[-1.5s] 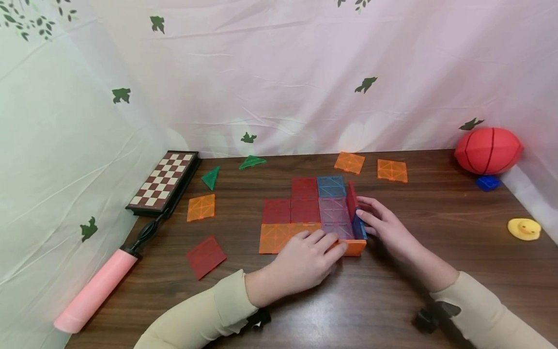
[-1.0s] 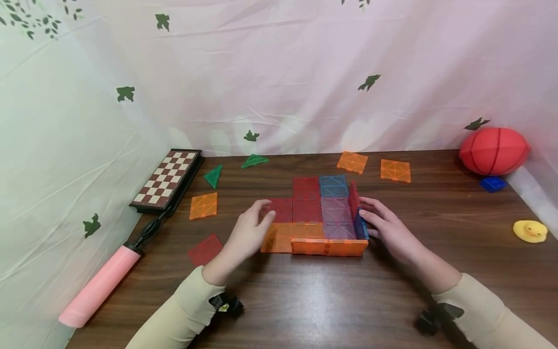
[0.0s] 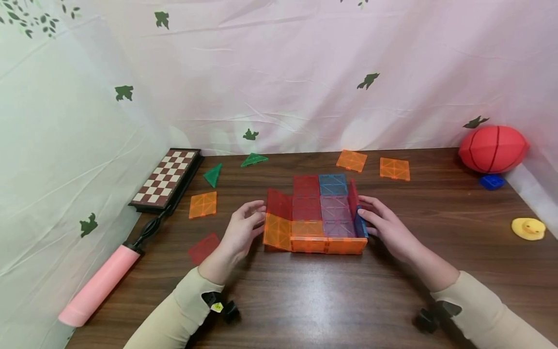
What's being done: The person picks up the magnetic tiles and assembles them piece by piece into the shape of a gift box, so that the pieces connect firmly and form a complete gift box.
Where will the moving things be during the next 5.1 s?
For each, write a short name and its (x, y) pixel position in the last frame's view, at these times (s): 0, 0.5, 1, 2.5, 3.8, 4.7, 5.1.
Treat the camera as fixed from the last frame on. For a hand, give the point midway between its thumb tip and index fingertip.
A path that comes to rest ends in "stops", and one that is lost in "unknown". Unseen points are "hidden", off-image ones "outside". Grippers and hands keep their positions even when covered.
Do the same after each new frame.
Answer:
left hand: (268, 209) (285, 218) (291, 224) (274, 207) (286, 217) (285, 211) (285, 211)
right hand: (365, 203) (365, 203) (366, 202) (374, 213) (374, 197) (381, 215) (381, 209)

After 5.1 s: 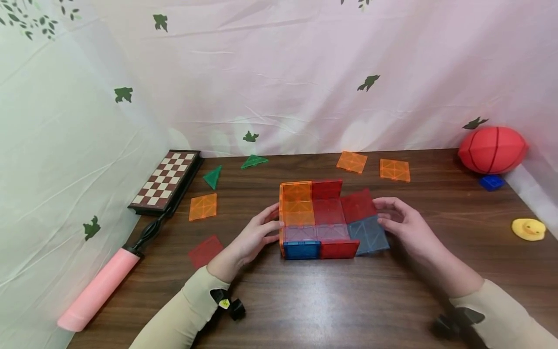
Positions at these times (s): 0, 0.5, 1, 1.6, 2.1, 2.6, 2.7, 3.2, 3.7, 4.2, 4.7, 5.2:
orange square magnetic tile: (351, 162) (351, 162) (351, 162) (351, 162) (351, 162) (349, 160) (349, 160) (347, 157) (318, 168) (298, 193) stops
right hand: (382, 210) (372, 205) (361, 204) (360, 203) (364, 176) (353, 162) (353, 162) (349, 159) (318, 171) (296, 197) (298, 195) (342, 157)

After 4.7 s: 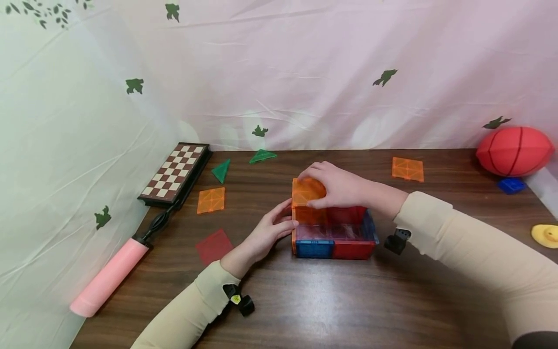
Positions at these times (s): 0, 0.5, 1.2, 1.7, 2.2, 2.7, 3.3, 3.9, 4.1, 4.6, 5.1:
orange square magnetic tile: (408, 169) (408, 169) (406, 168) (404, 168) (377, 170) (354, 178) (346, 191) stops
left hand: (300, 210) (299, 211) (300, 211) (299, 211) (300, 211) (300, 211) (300, 211) (285, 220) (263, 231) (221, 252) (225, 249)
right hand: (307, 193) (354, 154) (406, 168) (404, 169) (376, 171) (354, 184) (343, 198) (355, 182) (359, 183) stops

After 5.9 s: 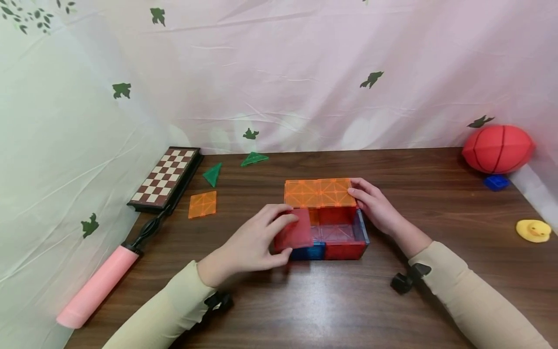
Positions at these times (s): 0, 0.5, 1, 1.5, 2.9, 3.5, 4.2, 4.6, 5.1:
red square magnetic tile: (294, 229) (305, 223) stops
orange square magnetic tile: (202, 205) (202, 205) (202, 205) (202, 205) (223, 203) (284, 205) (351, 230) (353, 226) (347, 226)
left hand: (298, 236) (310, 232) (306, 228) (249, 206) (231, 203) (296, 208) (367, 235) (368, 230) (361, 229)

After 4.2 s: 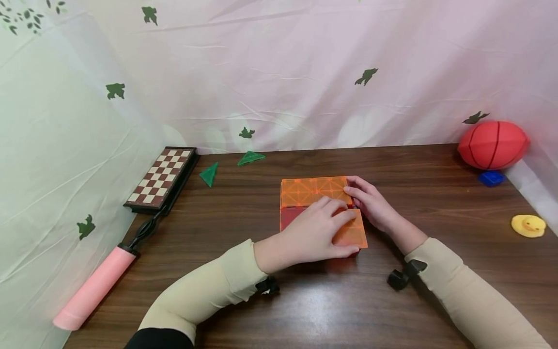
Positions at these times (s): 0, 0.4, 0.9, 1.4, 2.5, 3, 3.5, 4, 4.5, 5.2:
orange square magnetic tile: (298, 192) (298, 192) (298, 192) (298, 192) (298, 193) (291, 201) (292, 218) (300, 228) stops
orange square magnetic tile: (332, 189) (332, 189) (332, 189) (332, 189) (332, 191) (314, 183) (301, 190) (299, 197) stops
red square magnetic tile: (291, 217) (291, 217) (291, 217) (291, 217) (300, 225) (312, 227) (329, 229) (340, 229) stops
orange square magnetic tile: (346, 229) (349, 225) (343, 224) (341, 223) (342, 223) (340, 204) (335, 196) stops
left hand: (363, 233) (364, 228) (357, 228) (299, 206) (287, 187) (274, 204) (274, 236) (282, 252) (249, 205) (242, 158)
right hand: (348, 185) (348, 185) (348, 184) (348, 183) (362, 224) (364, 209) (359, 191) (352, 185) stops

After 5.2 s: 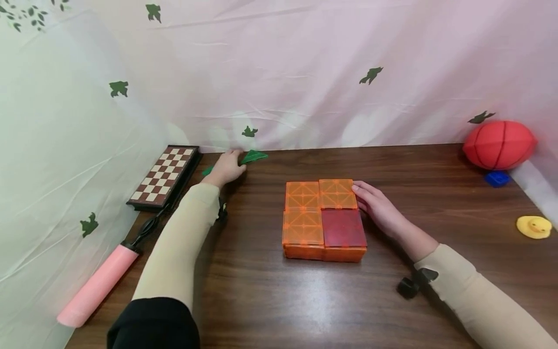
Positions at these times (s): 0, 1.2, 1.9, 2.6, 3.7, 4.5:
green triangular magnetic tile: (254, 156) (256, 162) (281, 170) (305, 203) stops
green triangular magnetic tile: (208, 172) (208, 172) (208, 172) (208, 172) (218, 169) (222, 169)
left hand: (245, 157) (253, 159) (277, 170) (303, 203) (222, 167) (222, 168)

